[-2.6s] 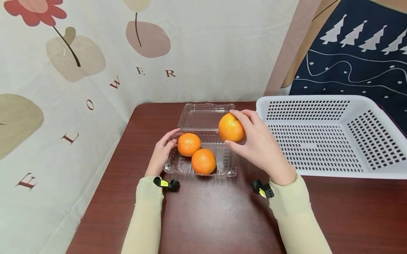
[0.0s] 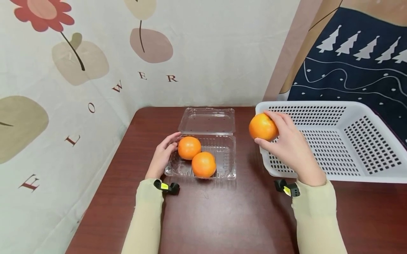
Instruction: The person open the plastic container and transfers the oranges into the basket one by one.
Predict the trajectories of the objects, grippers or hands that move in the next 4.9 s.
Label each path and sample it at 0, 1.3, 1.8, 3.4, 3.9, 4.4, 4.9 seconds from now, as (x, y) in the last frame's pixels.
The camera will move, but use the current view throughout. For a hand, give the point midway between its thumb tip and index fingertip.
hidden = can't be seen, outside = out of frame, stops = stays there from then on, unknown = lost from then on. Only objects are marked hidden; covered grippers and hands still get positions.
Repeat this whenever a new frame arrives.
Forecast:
orange: (263, 128) (275, 129) (284, 128) (281, 138) (280, 142) (277, 147) (277, 148)
right hand: (255, 126) (267, 127) (276, 125) (274, 135) (271, 138) (268, 145) (269, 149)

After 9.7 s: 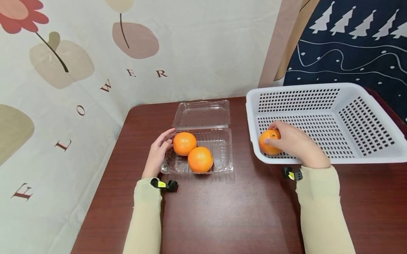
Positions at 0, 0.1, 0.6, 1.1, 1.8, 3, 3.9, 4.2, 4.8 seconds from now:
right hand: (263, 135) (263, 136) (262, 138) (262, 136) (261, 127) (232, 125) (208, 145) (203, 150) (194, 159)

